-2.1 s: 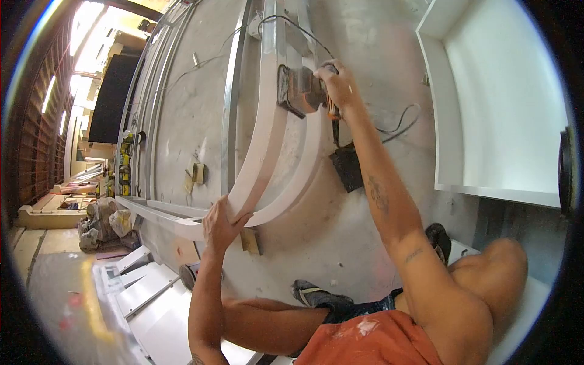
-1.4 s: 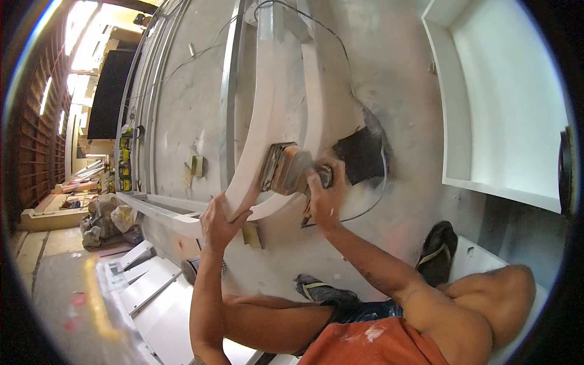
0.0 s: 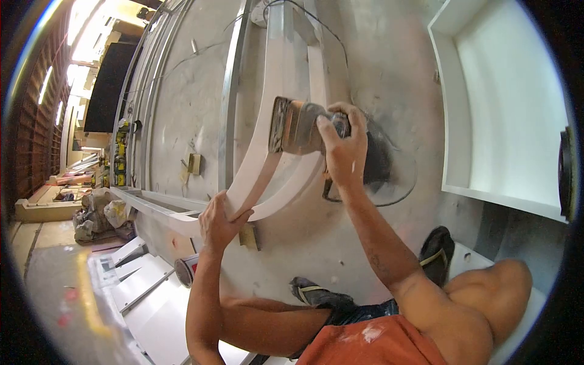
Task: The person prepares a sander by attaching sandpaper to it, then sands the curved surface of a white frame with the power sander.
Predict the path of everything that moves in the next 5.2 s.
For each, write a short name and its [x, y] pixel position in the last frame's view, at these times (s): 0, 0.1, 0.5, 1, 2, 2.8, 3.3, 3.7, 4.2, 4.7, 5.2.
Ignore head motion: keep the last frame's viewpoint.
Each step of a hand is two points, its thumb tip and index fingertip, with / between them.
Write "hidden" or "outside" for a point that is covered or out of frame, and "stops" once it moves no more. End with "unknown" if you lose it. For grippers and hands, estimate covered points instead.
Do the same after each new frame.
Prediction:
orange and grey power sander: [302, 126] [301, 119] [289, 169] [307, 88] [305, 82] [304, 67] [304, 85] [293, 140] [288, 154] [303, 125] [302, 62]
left hand: [249, 209]/[224, 189] [249, 210]/[224, 191] [249, 209]/[225, 190] [248, 208]/[225, 188] [273, 168]/[247, 148] [273, 171]/[247, 148] [269, 175]/[247, 145] [268, 184]/[245, 146] [247, 209]/[229, 179] [259, 197]/[235, 184] [260, 195]/[235, 184]
right hand: [323, 118]/[332, 108] [321, 114]/[331, 104] [300, 175]/[313, 164] [326, 71]/[331, 64] [323, 61]/[328, 56] [321, 44]/[326, 41] [323, 66]/[329, 62] [311, 133]/[323, 120] [303, 153]/[316, 139] [322, 117]/[332, 106] [320, 38]/[323, 35]

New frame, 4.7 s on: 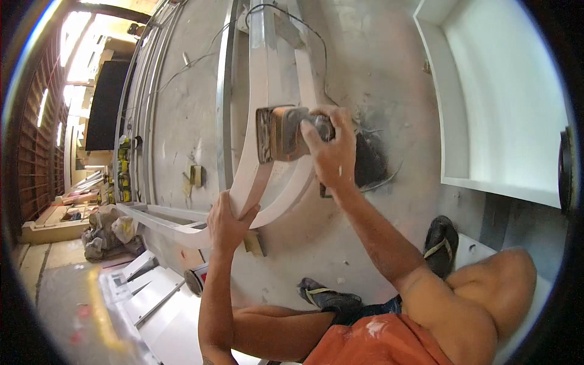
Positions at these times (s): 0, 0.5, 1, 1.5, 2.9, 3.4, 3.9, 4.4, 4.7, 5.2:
orange and grey power sander: [288, 133] [283, 69] [289, 127] [274, 68] [290, 94] [294, 96] [287, 172] [291, 136] [285, 173] [291, 91]
right hand: [306, 123]/[315, 111] [298, 43]/[302, 38] [306, 115]/[314, 104] [286, 39]/[291, 35] [309, 73]/[312, 69] [309, 76]/[313, 73] [301, 173]/[311, 163] [310, 124]/[318, 113] [299, 173]/[309, 163] [308, 69]/[312, 60]

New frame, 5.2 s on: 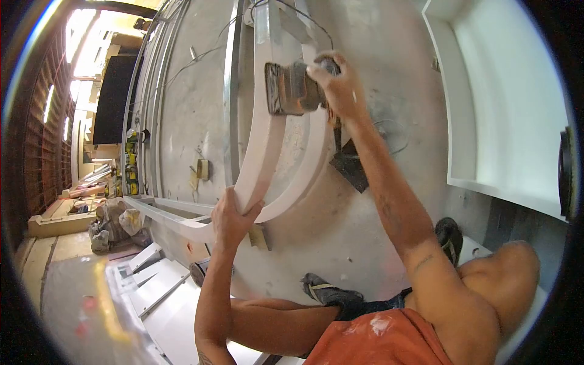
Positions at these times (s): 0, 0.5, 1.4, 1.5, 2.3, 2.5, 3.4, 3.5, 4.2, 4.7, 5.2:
orange and grey power sander: [296, 88] [293, 65] [301, 109] [303, 93] [297, 115] [287, 149] [298, 90] [297, 81] [298, 120] [284, 176] [284, 160]
right hand: [313, 65]/[317, 56] [305, 39]/[311, 35] [320, 93]/[327, 86] [320, 74]/[325, 69] [315, 100]/[323, 91] [304, 146]/[314, 132] [315, 69]/[320, 64] [312, 57]/[316, 54] [316, 106]/[322, 99] [301, 176]/[311, 165] [304, 156]/[314, 147]

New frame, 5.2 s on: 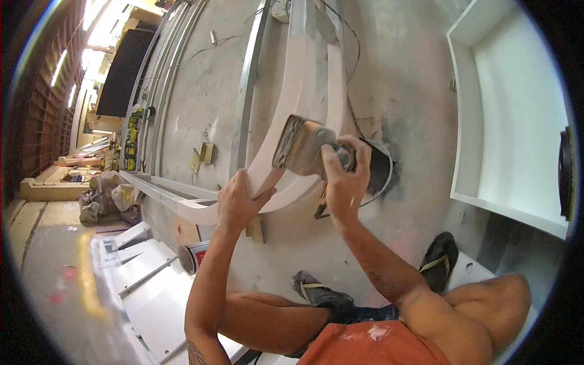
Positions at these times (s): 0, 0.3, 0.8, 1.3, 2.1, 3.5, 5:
orange and grey power sander: [308, 148] [312, 142] [303, 151] [325, 70] [310, 149] [296, 104] [284, 115]
left hand: [273, 187]/[248, 179] [272, 186]/[248, 179] [272, 186]/[248, 178] [272, 188]/[248, 180] [272, 186]/[248, 178] [268, 188]/[247, 177] [255, 203]/[239, 180]
right hand: [328, 147]/[338, 140] [331, 140]/[342, 132] [320, 151]/[334, 142] [344, 47]/[347, 44] [330, 148]/[340, 140] [300, 84]/[306, 65] [276, 96]/[281, 72]

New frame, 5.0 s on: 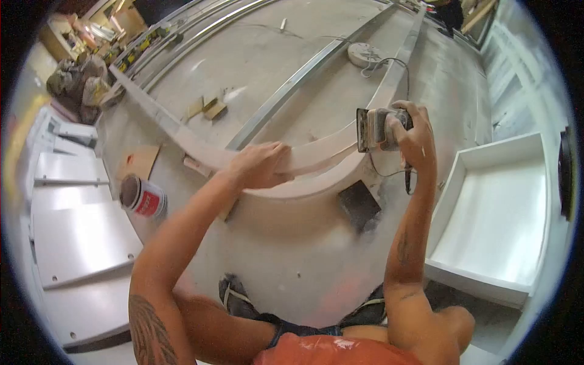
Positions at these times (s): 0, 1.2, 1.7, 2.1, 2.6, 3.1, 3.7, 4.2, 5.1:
orange and grey power sander: [380, 130] [162, 144] [181, 155] [273, 172] [390, 125] [366, 163] [297, 192] [313, 185] [336, 177]
left hand: [289, 175]/[287, 148] [167, 143]/[172, 148] [156, 129]/[158, 127] [194, 145]/[195, 126] [231, 169]/[230, 147] [237, 170]/[233, 147] [237, 176]/[235, 148] [236, 179]/[235, 151] [226, 176]/[232, 148]
right hand: [392, 117]/[397, 106] [140, 149]/[143, 139] [164, 165]/[163, 154] [277, 167]/[280, 147] [409, 112]/[413, 103] [390, 167]/[393, 162] [306, 204]/[316, 202] [330, 199]/[336, 197] [350, 186]/[359, 185]

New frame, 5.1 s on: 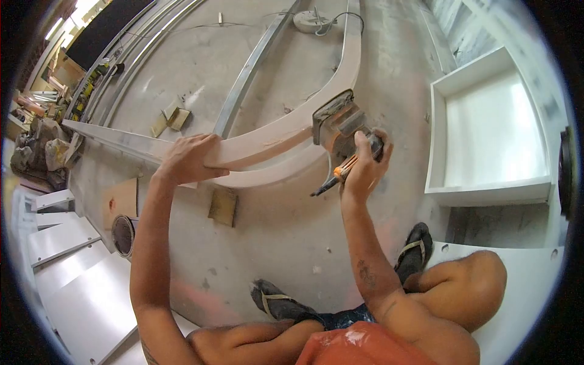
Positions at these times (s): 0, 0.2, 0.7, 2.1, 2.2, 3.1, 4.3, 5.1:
orange and grey power sander: [343, 129] [318, 148] [319, 142] [302, 160] [288, 168] [316, 158] [293, 163] [348, 124]
right hand: [362, 131]/[368, 129] [326, 160]/[341, 156] [331, 150]/[347, 149] [307, 179]/[321, 175] [283, 190]/[305, 186] [320, 173]/[334, 170] [293, 186]/[311, 181] [362, 134]/[379, 123]

